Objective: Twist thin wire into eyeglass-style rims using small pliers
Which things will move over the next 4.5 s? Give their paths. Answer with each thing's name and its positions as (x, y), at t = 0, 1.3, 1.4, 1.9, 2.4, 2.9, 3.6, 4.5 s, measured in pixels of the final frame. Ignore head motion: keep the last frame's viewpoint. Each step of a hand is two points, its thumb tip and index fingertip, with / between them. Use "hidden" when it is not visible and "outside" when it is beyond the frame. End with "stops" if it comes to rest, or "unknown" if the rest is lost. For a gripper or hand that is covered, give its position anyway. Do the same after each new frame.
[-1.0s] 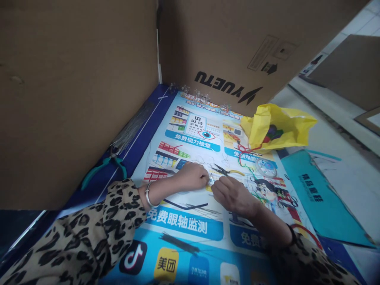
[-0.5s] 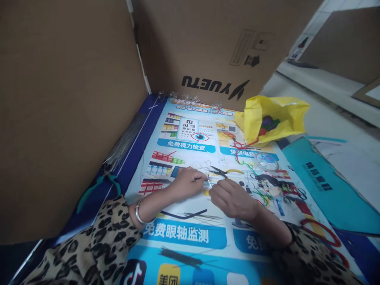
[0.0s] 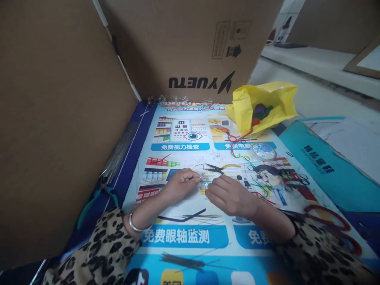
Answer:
small yellow-handled pliers: (221, 170) (219, 181) stops
thin silver wire piece: (203, 181) (198, 173) stops
left hand: (200, 179)/(202, 184) (195, 174)/(198, 175) (195, 174)/(198, 175) (195, 175)/(199, 176) stops
right hand: (210, 196)/(207, 194) (217, 184)/(219, 180) (216, 185)/(217, 180) (215, 185)/(216, 181) (215, 186)/(215, 182) (216, 186)/(215, 182) stops

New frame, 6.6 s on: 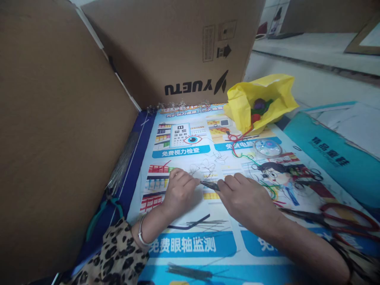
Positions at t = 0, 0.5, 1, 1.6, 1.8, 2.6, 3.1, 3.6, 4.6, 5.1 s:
small yellow-handled pliers: (219, 188) (219, 187) (221, 189) (220, 189) (221, 189) (221, 189) (221, 186) (234, 170) stops
thin silver wire piece: (201, 180) (201, 180) (201, 180) (202, 180) (202, 180) (203, 181) (203, 179) (197, 171) (206, 182) (204, 181)
left hand: (192, 186)/(200, 184) (194, 185)/(199, 184) (194, 183)/(201, 183) (194, 186)/(204, 183) (196, 187)/(205, 184) (198, 188)/(205, 185) (194, 184)/(202, 181) (188, 176)/(194, 176) (202, 191)/(201, 186) (205, 196)/(204, 172)
right hand: (223, 189)/(223, 191) (225, 189)/(225, 191) (224, 191)/(226, 192) (222, 190)/(224, 191) (222, 190)/(225, 191) (224, 191)/(226, 193) (223, 188)/(225, 188) (232, 172)/(233, 168) (219, 184)/(218, 173) (208, 192)/(204, 174)

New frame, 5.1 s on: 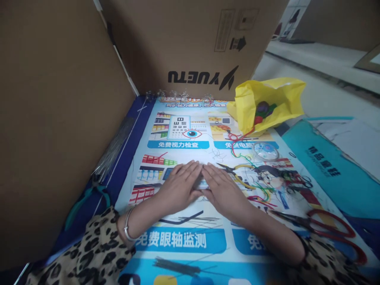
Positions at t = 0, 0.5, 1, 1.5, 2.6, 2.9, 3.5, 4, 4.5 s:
thin silver wire piece: (201, 177) (200, 177) (200, 177) (200, 177) hidden hidden (205, 141) (213, 136) (212, 182)
left hand: (201, 192)/(202, 168) (201, 195)/(198, 169) (199, 196)/(196, 170) (199, 196)/(195, 169) (215, 199)/(216, 173) (197, 166)/(194, 148) (202, 150)/(200, 153) (205, 135)/(207, 136) (213, 181)/(209, 184)
right hand: (204, 188)/(202, 169) (204, 193)/(204, 169) (204, 192)/(206, 169) (205, 191)/(205, 169) (235, 163)/(229, 162) (235, 167)/(230, 171) (228, 173)/(223, 169) (230, 172)/(224, 166) (223, 180)/(217, 164)

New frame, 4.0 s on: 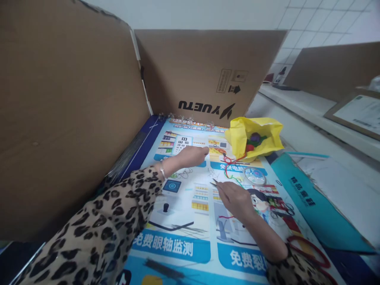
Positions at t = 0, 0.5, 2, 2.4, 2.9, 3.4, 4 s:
small yellow-handled pliers: (222, 189) hidden (227, 184) (216, 193) (216, 194) (215, 197) (210, 208)
thin silver wire piece: (209, 157) (204, 195) (197, 180) (198, 184) (198, 183) (199, 184) (199, 192)
left hand: (203, 156)/(204, 157) (202, 192)/(200, 195) (193, 181)/(197, 180) (195, 185)/(199, 184) (196, 186)/(200, 185) (196, 186)/(200, 191) (191, 192)/(203, 192)
right hand: (220, 189)/(216, 184) (212, 194)/(210, 181) (227, 191)/(224, 181) (212, 197)/(212, 192) (212, 197)/(211, 192) (212, 199)/(211, 195) (211, 206)/(209, 221)

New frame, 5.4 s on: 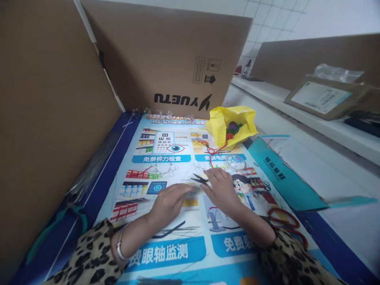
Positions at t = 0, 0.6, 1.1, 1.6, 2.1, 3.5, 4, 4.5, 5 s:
thin silver wire piece: (195, 188) (208, 208) (207, 208) (203, 189) (208, 183) (186, 187) (185, 185) (179, 187) (179, 186)
left hand: (184, 194)/(193, 189) (198, 221)/(212, 220) (205, 234)/(216, 235) (197, 188)/(202, 183) (202, 177)/(204, 181) (184, 176)/(185, 182) (183, 178)/(182, 183) (178, 181)/(178, 188) (177, 180)/(175, 188)
right hand: (203, 184)/(202, 173) (212, 173)/(205, 180) (212, 174)/(207, 183) (206, 188)/(206, 197) (220, 185)/(222, 190) (190, 198)/(188, 199) (191, 194)/(189, 195) (188, 197)/(187, 200) (189, 194)/(190, 198)

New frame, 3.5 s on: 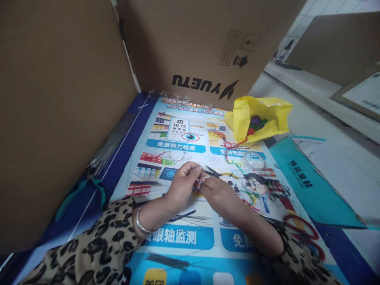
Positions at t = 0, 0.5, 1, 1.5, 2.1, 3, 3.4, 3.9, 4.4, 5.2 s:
thin silver wire piece: (201, 178) (200, 176) (193, 177) (193, 176) (193, 176) (194, 177) (192, 177) (195, 176) (201, 176) (202, 182)
left hand: (202, 168)/(202, 174) (200, 169)/(199, 174) (193, 171)/(192, 178) (193, 169)/(190, 178) (192, 171)/(190, 178) (191, 174)/(191, 180) (191, 174)/(190, 180) (192, 176)/(191, 182) (198, 177)/(196, 183) (202, 184)/(200, 190)
right hand: (203, 190)/(200, 190) (205, 185)/(202, 187) (200, 187)/(199, 190) (202, 185)/(203, 189) (201, 186)/(200, 189) (202, 185)/(202, 188) (200, 185)/(199, 188) (200, 182)/(200, 184) (205, 177)/(207, 180) (207, 179)/(207, 183)

